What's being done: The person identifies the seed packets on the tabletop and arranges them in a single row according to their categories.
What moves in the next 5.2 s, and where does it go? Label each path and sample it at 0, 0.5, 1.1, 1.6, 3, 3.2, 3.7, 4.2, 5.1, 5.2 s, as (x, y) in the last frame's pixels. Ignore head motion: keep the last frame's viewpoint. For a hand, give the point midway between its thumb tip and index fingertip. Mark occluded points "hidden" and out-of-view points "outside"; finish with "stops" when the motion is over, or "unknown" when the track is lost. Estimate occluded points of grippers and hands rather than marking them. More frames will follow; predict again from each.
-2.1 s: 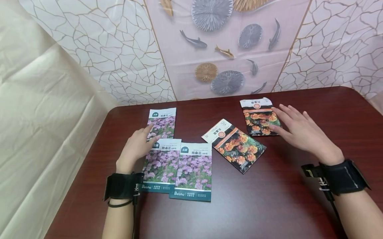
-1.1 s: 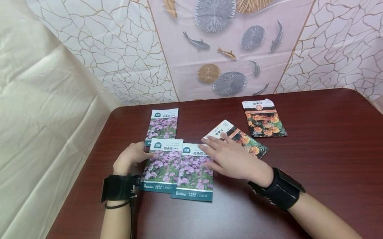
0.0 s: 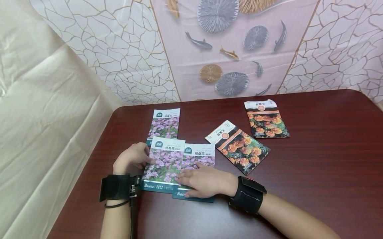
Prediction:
purple flower seed packet: (164, 165) (164, 163) (156, 145) (138, 133) (130, 142) stops
left hand: (157, 158) (155, 156) (147, 142) (126, 135) (121, 149) (121, 149) (137, 138) (166, 140) (177, 151) (177, 151)
right hand: (185, 187) (185, 188) (189, 176) unknown

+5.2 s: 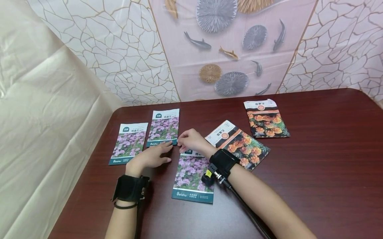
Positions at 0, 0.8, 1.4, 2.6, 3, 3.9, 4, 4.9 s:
purple flower seed packet: (163, 127) (164, 128) (164, 126) (171, 119) (168, 121) (159, 130) (157, 133) (158, 144)
right hand: (181, 140) (181, 145) (179, 142) (194, 138) (197, 146) (192, 149) (190, 152) (176, 174)

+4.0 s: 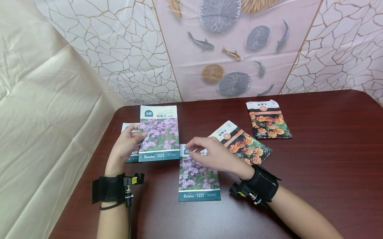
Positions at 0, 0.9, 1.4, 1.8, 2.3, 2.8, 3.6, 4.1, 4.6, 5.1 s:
purple flower seed packet: (159, 133) (159, 143) (165, 144) (165, 145) (165, 143) (162, 141) stops
left hand: (150, 131) (151, 138) (153, 139) (162, 141) (169, 151) (167, 149) unknown
right hand: (192, 151) (178, 173) stops

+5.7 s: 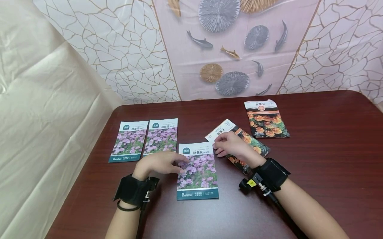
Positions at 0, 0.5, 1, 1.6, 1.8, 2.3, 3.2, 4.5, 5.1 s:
purple flower seed packet: (197, 170) (196, 171) (194, 172) (200, 151) (204, 143) (206, 142) (194, 123) (195, 133) (195, 134)
left hand: (191, 166) (191, 168) (192, 165) (185, 141) (189, 143) (191, 149) (183, 134) (183, 142) (184, 145)
right hand: (218, 143) (216, 147) (214, 150) (224, 131) (229, 126) (233, 122) (220, 138) (215, 145) (215, 144)

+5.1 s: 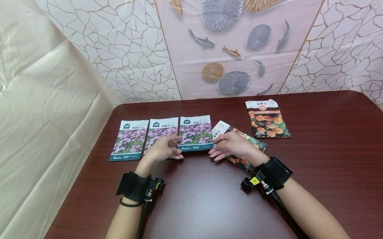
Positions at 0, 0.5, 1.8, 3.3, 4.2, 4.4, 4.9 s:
orange marigold seed packet: (237, 145) (237, 145) (237, 145) (245, 143) stops
left hand: (185, 145) (191, 145) (198, 158) (198, 157) (209, 155) (211, 155) (212, 152)
right hand: (216, 144) (216, 147) (218, 145) (226, 143) (254, 131) (263, 136) (269, 142)

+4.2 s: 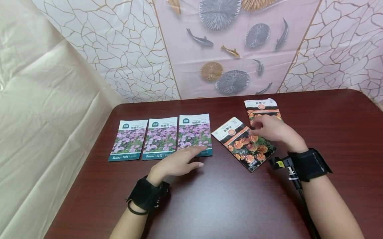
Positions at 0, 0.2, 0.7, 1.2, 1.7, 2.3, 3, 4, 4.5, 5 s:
orange marigold seed packet: (244, 143) (244, 143) (243, 143) (242, 141) (232, 125) (218, 126) (219, 128) (223, 122) (228, 126) (231, 132)
left hand: (208, 155) (210, 154) (211, 152) (212, 150) (210, 146) (208, 147) (206, 147) (208, 146) (210, 151) (213, 152)
right hand: (253, 130) (262, 135) (268, 141) (267, 137) (257, 129) (245, 136) (243, 138) (244, 131) (250, 133) (250, 136)

